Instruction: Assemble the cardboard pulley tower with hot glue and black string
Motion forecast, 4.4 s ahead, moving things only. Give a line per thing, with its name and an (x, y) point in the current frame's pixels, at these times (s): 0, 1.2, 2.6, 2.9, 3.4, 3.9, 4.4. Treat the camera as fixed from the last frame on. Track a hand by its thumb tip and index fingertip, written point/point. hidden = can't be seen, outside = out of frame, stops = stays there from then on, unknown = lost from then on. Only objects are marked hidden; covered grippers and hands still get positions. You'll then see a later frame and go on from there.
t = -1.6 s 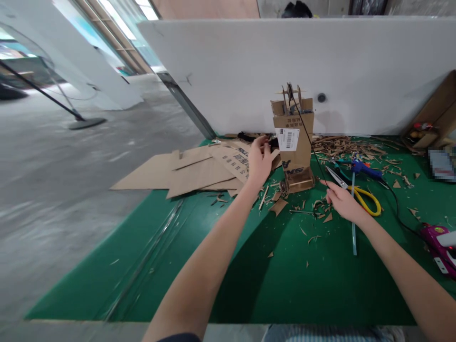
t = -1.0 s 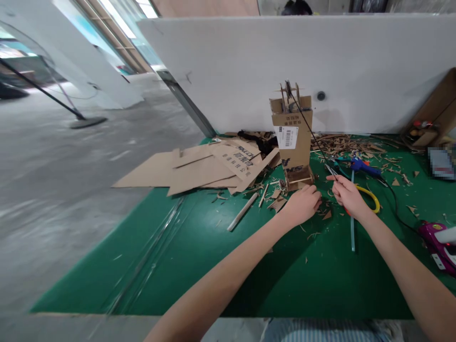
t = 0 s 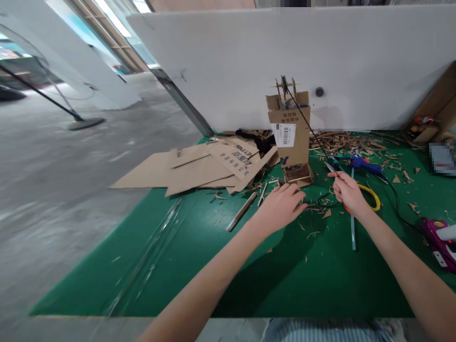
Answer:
cardboard pulley tower: (291, 135) (291, 135) (294, 136) (298, 136) (300, 136) (299, 137) (297, 140)
black string: (310, 128) (295, 130) (301, 133) (306, 131) (310, 130) (308, 131) (302, 133)
left hand: (305, 204)/(303, 199) (302, 175)/(304, 168) (286, 146)/(287, 149) (292, 149)/(292, 154) (294, 152)/(288, 166) (294, 162)/(292, 163) (284, 160)/(272, 167)
right hand: (332, 177)/(329, 176) (307, 185)/(304, 186) (310, 187)/(310, 185) (316, 187)/(316, 182) (320, 187)/(321, 184) (321, 185)/(320, 182) (318, 191)/(310, 183)

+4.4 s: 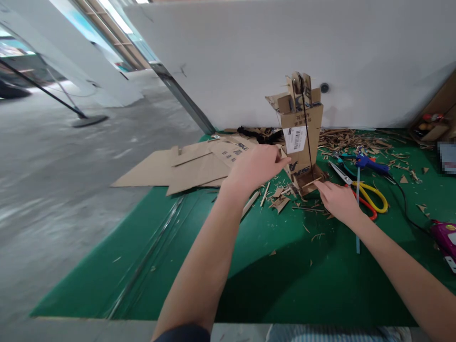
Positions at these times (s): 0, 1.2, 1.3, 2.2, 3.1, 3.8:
cardboard pulley tower: (302, 138) (299, 135) stops
black string: (307, 131) (306, 129) (306, 128) (304, 127) (298, 124) (298, 127)
left hand: (288, 159)/(276, 167) (313, 180)/(311, 182) (311, 182)/(311, 183) (309, 179)/(312, 180) (300, 180)/(304, 179) (275, 144)/(302, 147)
right hand: (323, 191)/(314, 183) (324, 193)/(319, 191) (322, 192)/(320, 191) (317, 193)/(317, 192) (311, 182)/(310, 179) (311, 181)/(315, 183)

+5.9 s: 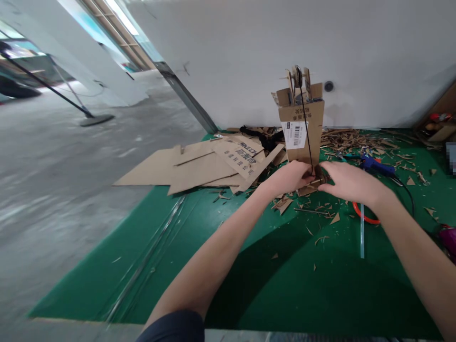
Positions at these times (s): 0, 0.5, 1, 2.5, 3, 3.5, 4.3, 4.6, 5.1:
right hand: (323, 187)/(322, 178) (318, 176)/(318, 179) (319, 167)/(313, 174) (310, 189)/(314, 196) (315, 181)/(311, 183) (311, 182)/(310, 184) (313, 182)/(312, 183) (314, 183)/(315, 183) (316, 185)/(317, 185)

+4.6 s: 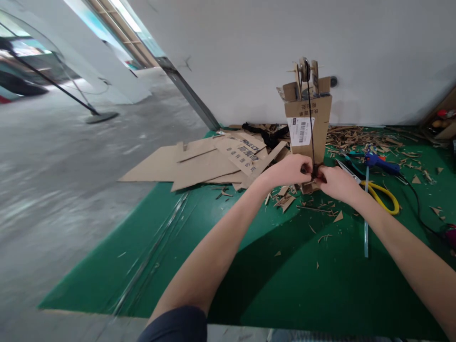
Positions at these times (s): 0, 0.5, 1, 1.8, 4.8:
black string: (311, 118) (313, 119) (308, 117) (309, 117) (300, 117)
left hand: (307, 177)/(309, 177) (308, 174)/(316, 173) (303, 179)/(304, 179) (314, 169)/(312, 166) (323, 167)/(324, 173)

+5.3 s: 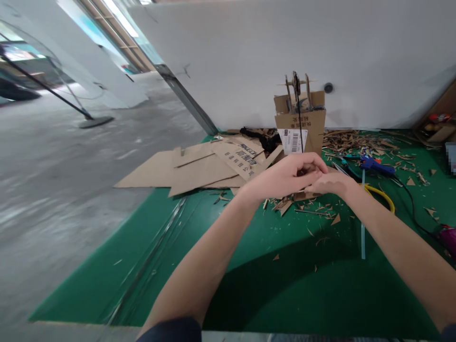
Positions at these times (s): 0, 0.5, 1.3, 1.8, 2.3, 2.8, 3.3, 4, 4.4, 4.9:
black string: (300, 123) (305, 124) (309, 125) (299, 117) (297, 116) (309, 122) (307, 126) stops
left hand: (324, 173)/(326, 177) (328, 197)/(332, 204) (318, 166)/(314, 171) (304, 154)/(300, 163) (303, 153)/(298, 159) (319, 171)/(313, 173) (309, 177)/(312, 181) (309, 175)/(312, 181) (308, 172)/(312, 176) (312, 174)/(316, 173)

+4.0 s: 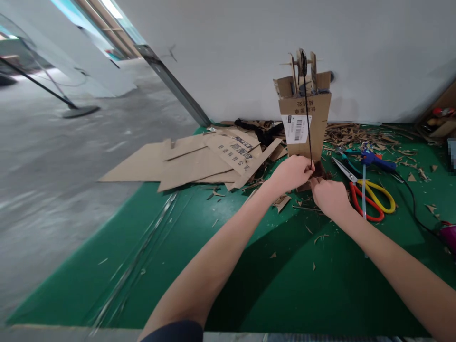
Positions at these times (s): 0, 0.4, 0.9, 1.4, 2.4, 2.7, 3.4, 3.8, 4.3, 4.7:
bunch of small cardboard scraps: (282, 200) (282, 200) (282, 200) (279, 193) (266, 191) stops
left hand: (308, 171)/(311, 176) (306, 167)/(311, 171) (311, 170)/(315, 168) (314, 208)/(314, 203) (362, 267)/(362, 227) (351, 237)/(349, 205) (288, 224)/(292, 212) (334, 213)/(334, 208) (322, 237)/(319, 205) (295, 214)/(291, 203)
right hand: (316, 185)/(313, 183) (316, 189)/(313, 190) (317, 191)/(316, 191) (331, 195)/(328, 199) (339, 181)/(333, 177) (352, 175)/(350, 170) (349, 178)/(342, 170) (335, 192)/(328, 188) (336, 196)/(333, 181) (335, 200)/(325, 200)

